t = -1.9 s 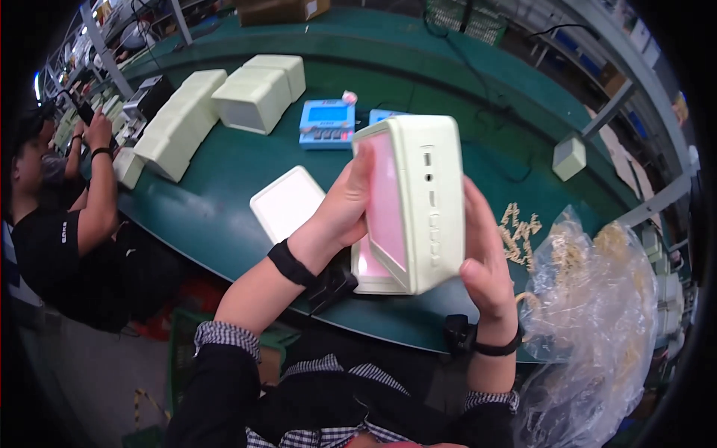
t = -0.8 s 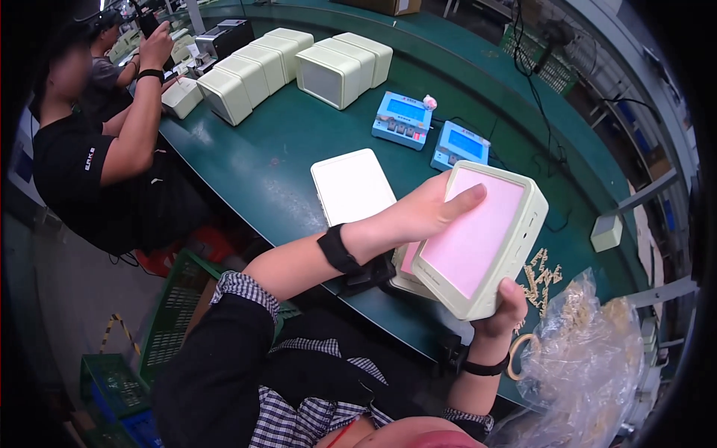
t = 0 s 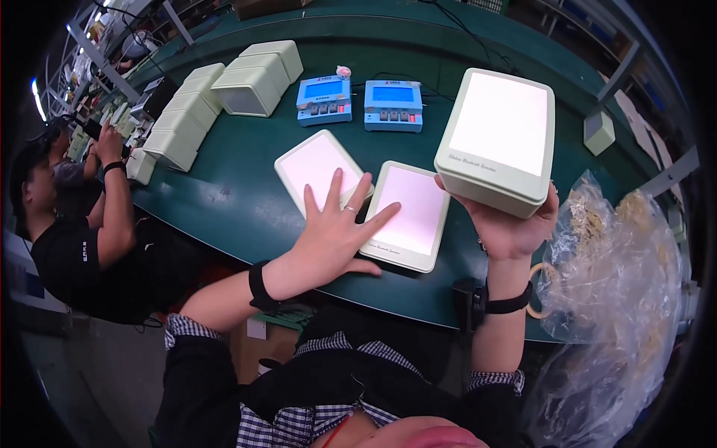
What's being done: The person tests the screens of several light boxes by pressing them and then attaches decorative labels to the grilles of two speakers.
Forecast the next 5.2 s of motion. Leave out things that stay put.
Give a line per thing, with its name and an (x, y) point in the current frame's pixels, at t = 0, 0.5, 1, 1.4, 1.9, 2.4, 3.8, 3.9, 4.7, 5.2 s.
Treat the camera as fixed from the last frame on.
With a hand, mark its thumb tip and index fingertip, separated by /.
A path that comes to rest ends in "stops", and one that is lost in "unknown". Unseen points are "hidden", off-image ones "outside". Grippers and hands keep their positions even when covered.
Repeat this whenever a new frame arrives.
pale green light box speaker: (496, 140) (508, 141) (519, 143) (521, 147) (525, 153) (507, 147) (580, 134) (590, 121) (570, 111) (571, 125)
pale green light box speaker: (319, 174) (337, 167) (346, 163) (355, 169) stops
pale green light box speaker: (406, 215) (435, 175) stops
pale green light box speaker: (260, 75) (260, 75) (260, 75) (260, 75) (269, 69) (244, 123) (376, 236) (374, 238) (375, 244) (379, 233)
pale green light box speaker: (244, 93) (244, 93) (244, 93) (244, 93) (247, 86) (225, 140) (363, 284) (360, 289) (355, 301) (364, 281)
left hand: (373, 268)/(398, 205) (414, 220)/(416, 160) (355, 213)/(388, 184) (322, 149)/(325, 111) (294, 70)/(271, 49) (251, 139)/(246, 94) (332, 298)/(410, 230) (329, 305)/(406, 234) (332, 313)/(400, 244) (333, 296)/(409, 230)

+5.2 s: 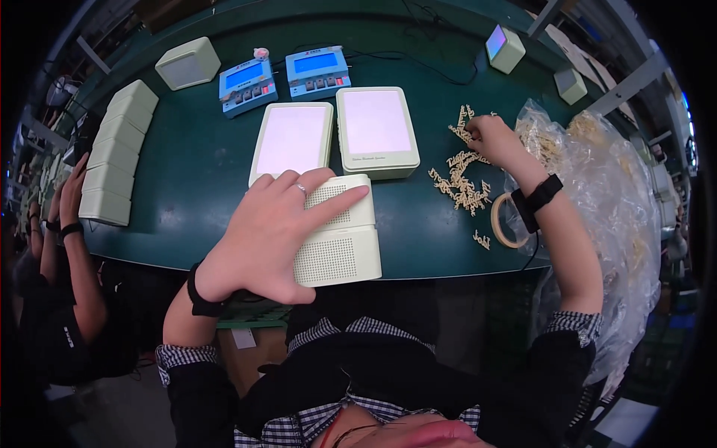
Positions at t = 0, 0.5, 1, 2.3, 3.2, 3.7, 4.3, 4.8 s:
pale green light box speaker: (330, 202) (326, 204) (322, 207) (279, 210) stops
gold script logo label: hidden (477, 120) (349, 226) (308, 207) (315, 205) (310, 197) (314, 202) (315, 206)
gold script logo label: hidden hidden hidden (340, 200) (350, 212) (332, 213) (341, 222) (343, 224)
left hand: (303, 281)/(361, 190) (305, 284)/(361, 189) (320, 252)/(326, 202) (261, 204)/(253, 191) (264, 207)/(257, 195) (266, 208)/(259, 195) unknown
right hand: (472, 142)/(469, 129) (479, 125)/(476, 111) (386, 224)/(360, 213) (313, 215)/(312, 201) (327, 211)/(314, 200) (336, 206)/(310, 198) (347, 209)/(311, 203) (349, 211)/(311, 205)

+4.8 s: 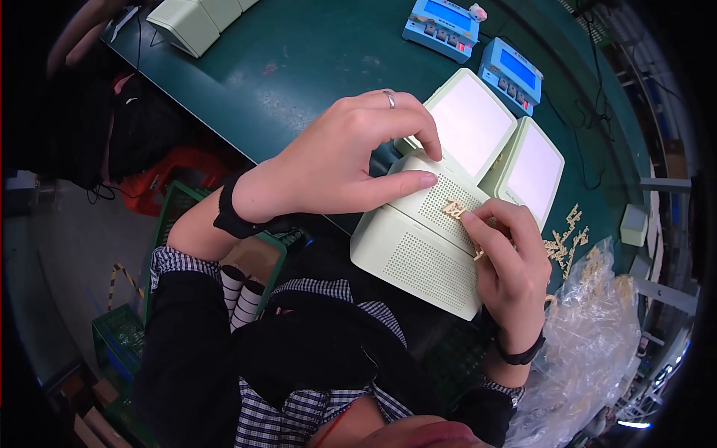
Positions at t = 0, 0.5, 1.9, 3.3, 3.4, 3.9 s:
pale green light box speaker: (445, 203) (445, 202) (455, 208) (448, 199) (448, 200) (462, 219)
pale green light box speaker: (418, 264) (418, 264) (408, 253) (404, 241) (405, 241) (425, 268)
gold script logo label: (460, 213) (460, 215) (458, 215) (448, 195) (449, 195) (484, 221)
gold script logo label: (478, 254) (479, 254) (514, 246) (512, 238) (513, 236) (526, 269)
left hand: (420, 179)/(427, 158) (451, 199)/(466, 130) (448, 208)/(452, 163) (468, 195)/(426, 175) (470, 196)/(428, 174) (385, 281)/(424, 236)
right hand: (485, 243)/(469, 216) (485, 243)/(469, 216) (469, 260)/(497, 203) (470, 240)/(494, 191) (469, 241)/(493, 192) (511, 269)/(543, 239)

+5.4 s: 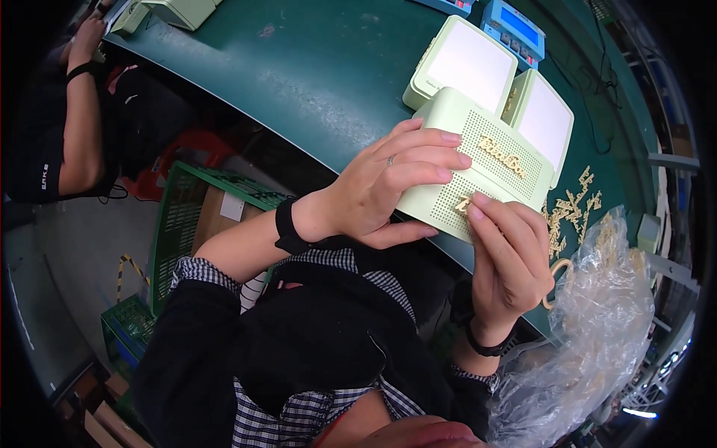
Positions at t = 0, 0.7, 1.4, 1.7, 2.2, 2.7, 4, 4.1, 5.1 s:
pale green light box speaker: (465, 204) (466, 209) (471, 211) (467, 211) (469, 214) (472, 210) (461, 208) (462, 210) (435, 246)
left hand: (437, 231)/(450, 178) (437, 200)/(463, 140) (440, 196)/(465, 165) (446, 207)/(473, 153) (468, 206)/(394, 80) (454, 217)/(416, 92) (486, 223)/(395, 102) (486, 225)/(392, 107) (441, 168)/(493, 121)
right hand: (469, 225)/(476, 206) (478, 250)/(473, 209) (480, 246)/(468, 217) (477, 257)/(476, 209) (456, 251)/(530, 178) (446, 236)/(524, 186) (439, 223)/(506, 193) (439, 226)/(509, 197) (435, 280)/(467, 285)

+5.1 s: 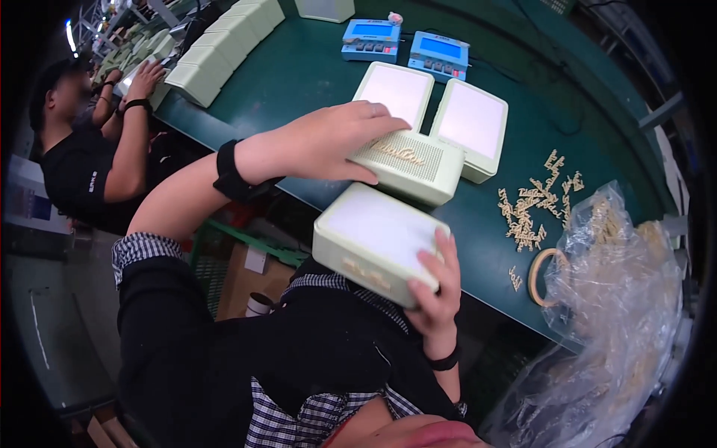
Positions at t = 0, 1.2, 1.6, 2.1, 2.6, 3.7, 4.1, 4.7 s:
pale green light box speaker: (392, 95) (392, 95) (392, 95) (392, 95) (392, 95) (430, 70) (538, 103) (536, 119)
pale green light box speaker: (406, 162) (331, 172) (330, 172) (327, 174) (326, 170) (320, 169) stops
pale green light box speaker: (379, 243) (445, 219) (437, 216) (437, 216) (437, 214) (442, 221) stops
left hand: (373, 180)/(406, 131) (300, 196)/(351, 138) (299, 195)/(348, 135) (297, 195)/(346, 138) (295, 195)/(345, 134) (395, 35)/(419, 54) (519, 122)/(529, 47) (511, 144)/(519, 69)
right hand: (399, 284)/(413, 274) (445, 271)/(475, 184) (440, 273)/(469, 178) (434, 273)/(467, 183) (435, 273)/(467, 181) (498, 137)/(495, 104) (532, 122)/(525, 83) (550, 141)/(534, 110)

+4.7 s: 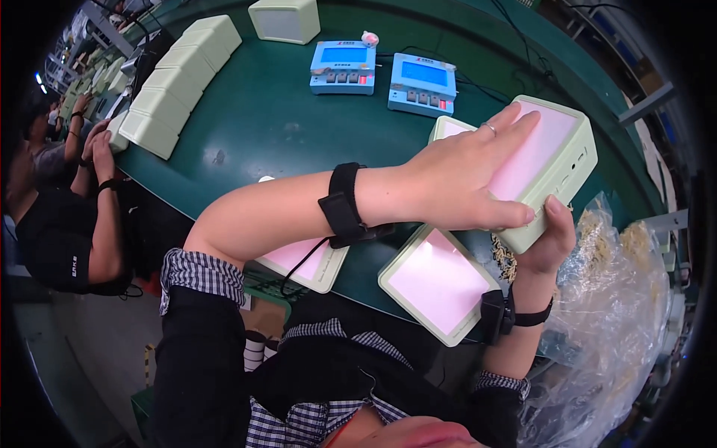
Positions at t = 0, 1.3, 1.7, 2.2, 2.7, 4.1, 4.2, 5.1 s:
pale green light box speaker: (538, 170) (580, 170) (573, 190) (567, 195) (569, 191) (559, 188) stops
pale green light box speaker: (450, 134) (464, 173) (435, 158) (431, 157) stops
left hand: (516, 213)/(524, 113) (421, 212)/(475, 171) (389, 181)/(412, 131) (403, 193)/(437, 122) (391, 191)/(437, 124) (380, 179)/(436, 124) (378, 187)/(435, 126) (408, 189)/(435, 127)
right hand: (552, 197)/(531, 149) (614, 228)/(604, 170) (602, 248)/(598, 195) (602, 251)/(597, 198) (603, 223)/(597, 184) (597, 220)/(590, 182) unknown

